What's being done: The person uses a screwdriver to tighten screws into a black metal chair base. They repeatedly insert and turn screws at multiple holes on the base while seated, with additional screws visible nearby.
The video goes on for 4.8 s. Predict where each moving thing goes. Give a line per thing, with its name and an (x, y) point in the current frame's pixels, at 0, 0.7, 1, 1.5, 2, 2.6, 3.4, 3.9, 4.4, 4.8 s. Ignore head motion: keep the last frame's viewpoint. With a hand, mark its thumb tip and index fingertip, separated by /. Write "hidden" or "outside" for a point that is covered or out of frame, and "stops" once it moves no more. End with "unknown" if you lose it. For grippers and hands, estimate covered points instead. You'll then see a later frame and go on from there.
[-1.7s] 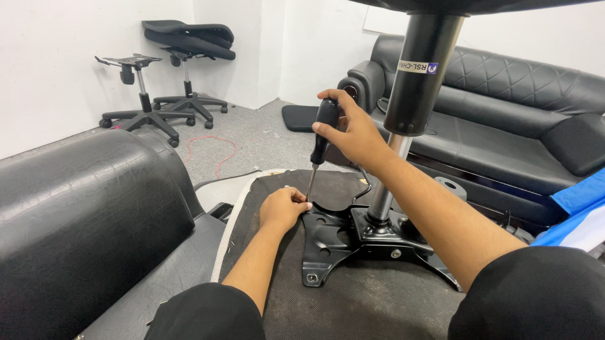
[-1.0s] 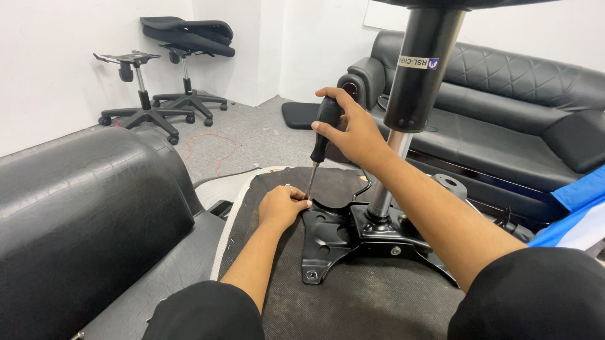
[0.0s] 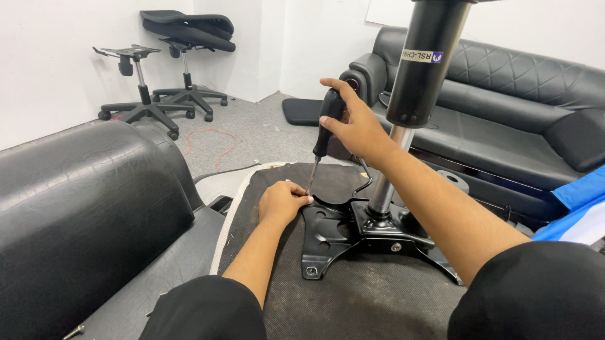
black-handled screwdriver: (323, 138) (333, 138) (346, 156) (349, 163) (349, 163) (350, 164) (351, 168) stops
right hand: (320, 123)/(319, 81) (327, 124)/(335, 80) (341, 141)/(351, 96) (346, 149)/(360, 106) (348, 149)/(362, 107) (346, 150)/(365, 113) (349, 153)/(368, 118) (353, 154)/(374, 114) stops

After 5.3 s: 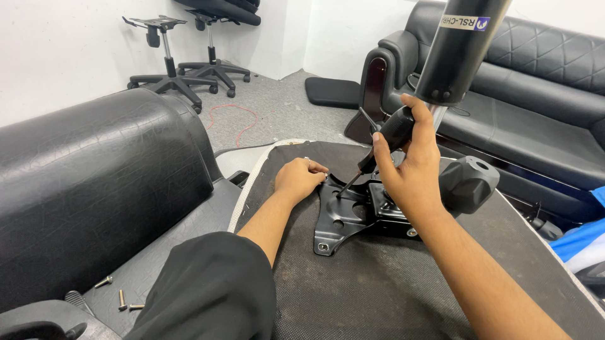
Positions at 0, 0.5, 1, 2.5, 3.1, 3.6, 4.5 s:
right hand: (378, 137)/(404, 98) (378, 137)/(405, 97) (378, 138)/(402, 100) (376, 140)/(403, 103) (375, 138)/(403, 101) (372, 133)/(396, 96) (366, 131)/(389, 95)

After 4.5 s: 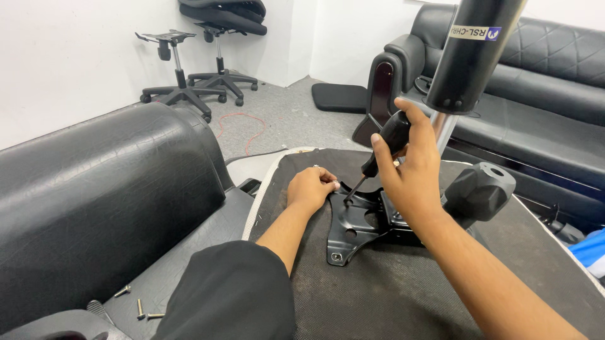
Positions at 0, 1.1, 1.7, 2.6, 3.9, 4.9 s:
black-handled screwdriver: (377, 156) (378, 157) (379, 159) (381, 158) (380, 159) (410, 141)
right hand: (377, 137)/(400, 102) (375, 141)/(399, 103) (379, 141)/(406, 106) (381, 141)/(409, 105) (380, 141)/(407, 106) (396, 114)/(436, 58)

